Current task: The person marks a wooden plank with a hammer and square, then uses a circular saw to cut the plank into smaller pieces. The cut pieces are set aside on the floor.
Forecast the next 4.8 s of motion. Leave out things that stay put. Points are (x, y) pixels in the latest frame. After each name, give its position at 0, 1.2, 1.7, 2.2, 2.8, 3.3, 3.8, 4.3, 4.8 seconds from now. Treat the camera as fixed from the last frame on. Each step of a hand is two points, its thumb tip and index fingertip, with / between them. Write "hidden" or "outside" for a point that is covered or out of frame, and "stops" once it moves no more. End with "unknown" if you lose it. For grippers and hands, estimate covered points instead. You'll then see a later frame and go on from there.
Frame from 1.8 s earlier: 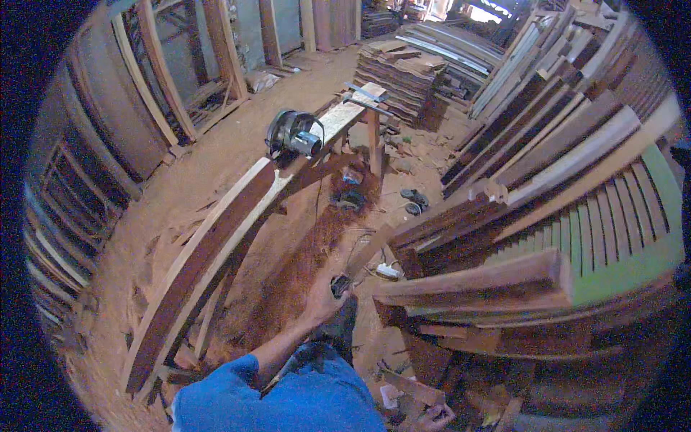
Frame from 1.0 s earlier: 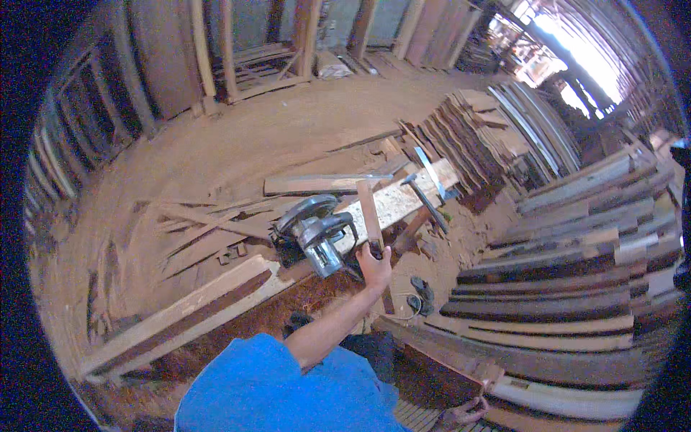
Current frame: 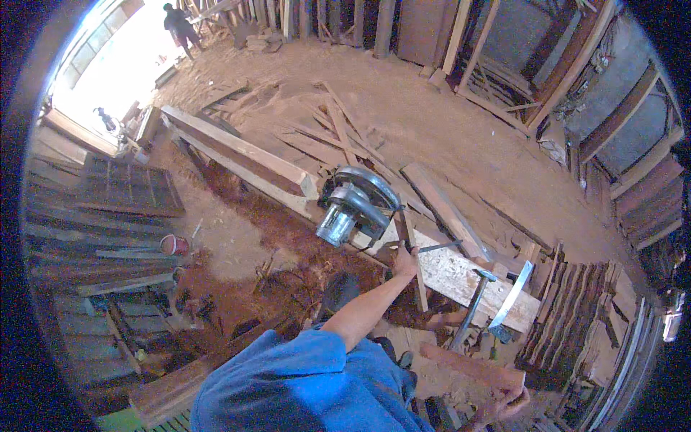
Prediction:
reddish wooden plank: (475, 369) (441, 291) (441, 290) (446, 291) (445, 292) (443, 293) (453, 279) (458, 271) (456, 272)
claw hammer: (473, 305) (471, 290) (483, 294) (489, 265) (491, 261) (486, 266) (492, 282) (479, 279) (481, 277)
left hand: (416, 246)/(401, 241) (433, 303)/(429, 307) (438, 297)/(435, 305) (443, 297)/(438, 306) (443, 298)/(438, 305) (442, 297)/(440, 305) (453, 281)/(450, 288) (458, 275)/(454, 284) (458, 275)/(453, 283)
right hand: (521, 390)/(520, 386) (454, 315)/(464, 316) (470, 318)/(479, 315) (481, 288)/(489, 281) (484, 285)/(493, 277) (480, 288)/(488, 279) (484, 301)/(493, 296) (471, 304)/(481, 293) (470, 299)/(481, 291)

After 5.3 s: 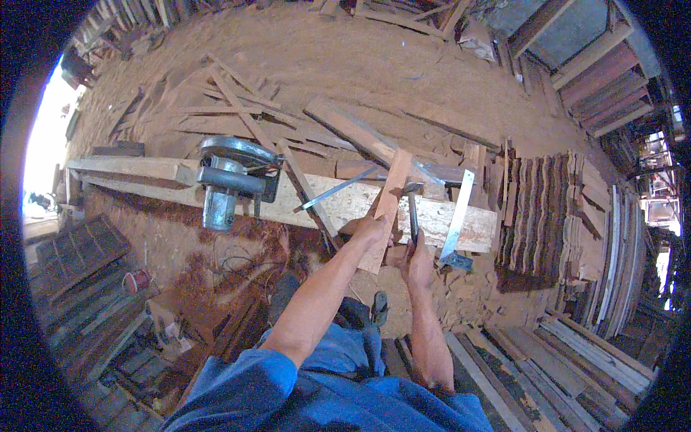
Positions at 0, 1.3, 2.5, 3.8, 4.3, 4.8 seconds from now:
reddish wooden plank: (385, 211) (334, 209) (371, 274) (368, 277) (349, 304) (380, 327)
claw hammer: (413, 214) (449, 285) (427, 286) (424, 272) (447, 252) (425, 253)
left hand: (387, 215)/(384, 225) (368, 243)/(367, 228) (364, 294)/(367, 261) (362, 296)/(369, 265) (346, 318)/(341, 286) (357, 329)/(375, 315)
right hand: (410, 244)/(421, 231) (407, 281)/(416, 286) (417, 302)/(424, 292) (415, 292)/(423, 283) (436, 269)/(447, 258) (406, 290)/(396, 289)

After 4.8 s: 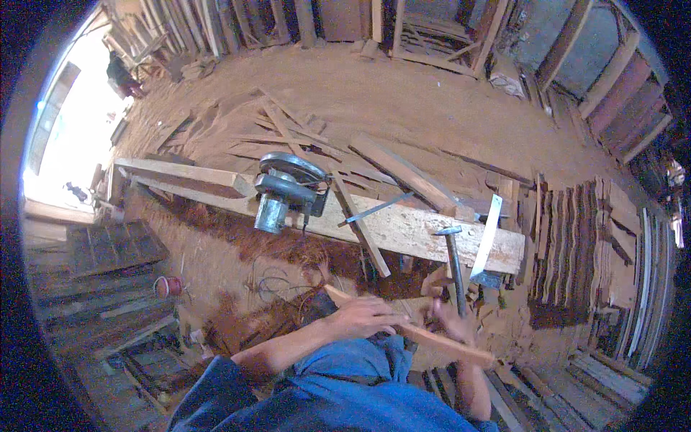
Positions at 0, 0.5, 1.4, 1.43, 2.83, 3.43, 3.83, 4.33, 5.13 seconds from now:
reddish wooden plank: (408, 330) (463, 307) (437, 265) (432, 263) (417, 270) (399, 263) stops
wooden saw guide with metal rod: (357, 221) (357, 222) (404, 253) (405, 254) (385, 272) (382, 268) (381, 266) (386, 261) (382, 259)
left hand: (386, 332)/(404, 318) (359, 223)/(340, 214) (392, 246)/(390, 259) (392, 246)/(391, 258) (374, 223)/(394, 234) (376, 224)/(390, 226) (379, 219)/(391, 222) (383, 212)/(393, 216) (381, 210)/(393, 215)
right hand: (436, 304)/(427, 305) (457, 343)/(459, 334) (443, 294)/(443, 289) (436, 290)/(436, 284) (427, 285)/(415, 296) (398, 280)/(399, 271) (398, 280)/(399, 268) (401, 272)/(398, 262) (399, 269)/(397, 259)

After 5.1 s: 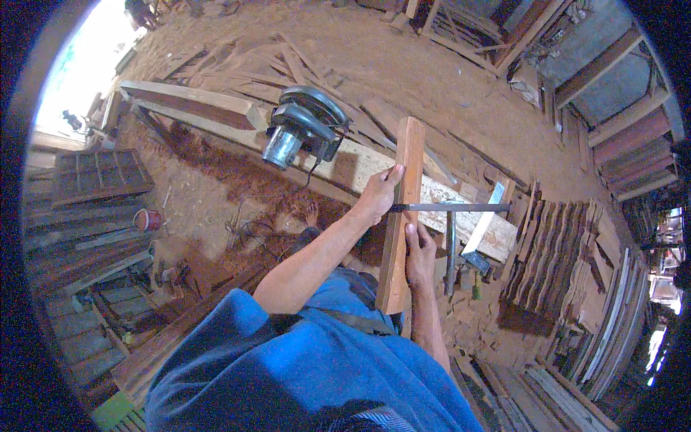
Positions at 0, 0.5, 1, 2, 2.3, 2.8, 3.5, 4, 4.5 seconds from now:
reddish wooden plank: (403, 216) (405, 216) (392, 220) (361, 242) (358, 243) (355, 243) (391, 198) (404, 186) (408, 172)
wooden saw guide with metal rod: (390, 213) (392, 214) (380, 220) (353, 232) (350, 235) (349, 234) (380, 195) (393, 179) (398, 177)
claw hammer: (451, 244) (451, 244) (451, 244) (436, 232) (410, 212) (409, 213) (416, 259) (427, 266) (431, 261)
left hand: (399, 164)/(406, 173) (399, 166)/(405, 174) (400, 182)/(395, 189) (376, 220)/(374, 227) (375, 221)/(372, 230) (377, 220)/(374, 223) (389, 160)/(394, 170) (396, 139)/(390, 151) (397, 178)/(398, 148)
right hand: (408, 223)/(405, 215) (407, 225)/(403, 217) (394, 232)/(394, 226) (427, 260)/(439, 253) (407, 243)/(417, 237) (408, 243)/(420, 235) (398, 268)/(400, 273) (412, 268)/(411, 264) (423, 269)/(417, 260)

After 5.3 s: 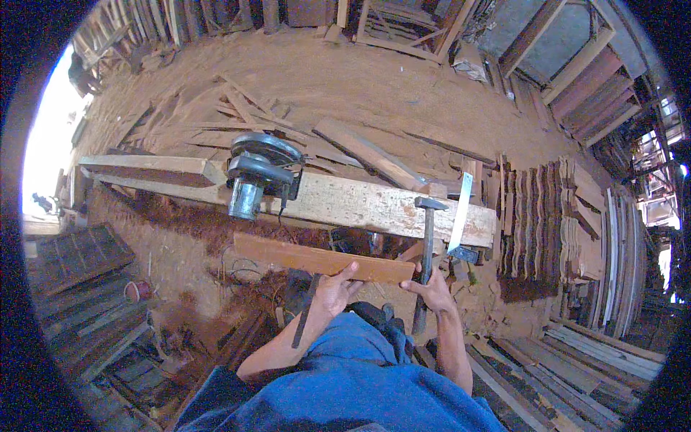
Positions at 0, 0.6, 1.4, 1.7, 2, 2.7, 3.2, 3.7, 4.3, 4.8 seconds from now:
reddish wooden plank: (324, 261) (314, 238) (316, 239) (315, 239) (314, 238) (366, 240) (372, 238) stops
wooden saw guide with metal rod: (315, 278) (314, 249) (315, 250) (314, 250) (315, 248) (355, 235) (360, 237) (359, 240) stops
claw hammer: (428, 248) (408, 239) (389, 237) (389, 233) (383, 233) (443, 274) (408, 255) (391, 236) (386, 241) (387, 241)
left hand: (351, 263)/(349, 256) (338, 229)/(326, 230) (341, 229)/(326, 235) (340, 227)/(326, 232) (340, 225)/(329, 228) (365, 262)/(346, 252) (367, 248)/(359, 247) (368, 250)/(361, 248) stops
right hand: (401, 284)/(415, 274) (396, 260)/(405, 255) (386, 259)/(395, 246) (386, 259)/(397, 246) (388, 259)/(399, 250) (430, 292)/(434, 293) (405, 282)/(413, 271) (394, 264)/(404, 256) stops

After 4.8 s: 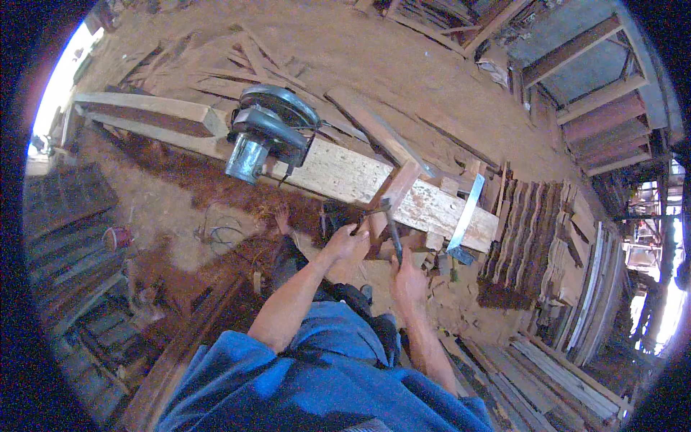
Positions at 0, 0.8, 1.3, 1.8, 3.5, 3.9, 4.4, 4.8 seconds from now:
reddish wooden plank: (375, 221) (333, 209) (222, 255) (150, 178) (170, 47) (186, 51) (207, 91) hidden
wooden saw guide with metal rod: (362, 221) (317, 224) (195, 249) (134, 183) (169, 50) (187, 48) (204, 86) (110, 73)
claw hammer: (393, 229) (420, 211) (415, 209) (391, 195) stops
circular saw: (268, 131) (268, 131) (268, 131) (272, 135) (229, 157) (223, 155) (230, 155) (258, 130)
left hand: (364, 234)/(358, 232) (317, 263)/(298, 242) (216, 279)/(219, 247) (138, 212)/(148, 199) (161, 35)/(162, 48) (187, 30)/(184, 47) (212, 72)/(210, 85) (77, 127)/(91, 119)
right hand: (396, 256)/(407, 248) (414, 234)/(426, 226) (406, 213)/(422, 203) (285, 148)/(296, 124) (250, 232)/(224, 202) (247, 227)/(221, 196) (249, 245)/(227, 197) (244, 232)/(247, 186)

